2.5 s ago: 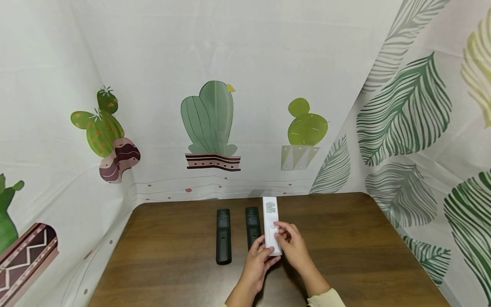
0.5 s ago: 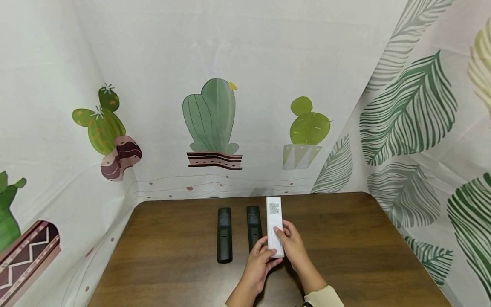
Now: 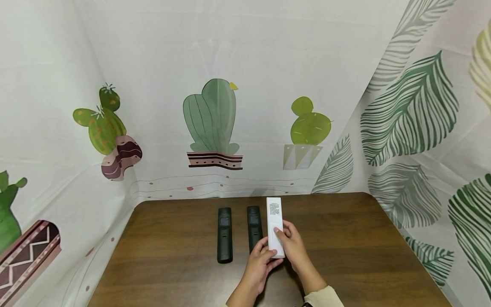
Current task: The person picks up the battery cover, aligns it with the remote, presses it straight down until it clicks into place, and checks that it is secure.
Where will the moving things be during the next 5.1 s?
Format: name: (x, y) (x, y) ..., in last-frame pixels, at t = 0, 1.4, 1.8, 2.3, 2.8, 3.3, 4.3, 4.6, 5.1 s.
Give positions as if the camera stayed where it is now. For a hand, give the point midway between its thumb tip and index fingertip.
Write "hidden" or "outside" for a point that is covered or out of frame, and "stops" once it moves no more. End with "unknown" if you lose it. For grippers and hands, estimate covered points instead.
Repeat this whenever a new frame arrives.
white remote control: (275, 227) (278, 226) (281, 226) (283, 228) (284, 228) stops
left hand: (276, 245) (277, 245) (278, 246) (281, 250) (283, 252) (285, 253) (291, 257) stops
right hand: (278, 226) (282, 224) (286, 226) (289, 228) (290, 229) (292, 229) (295, 231) stops

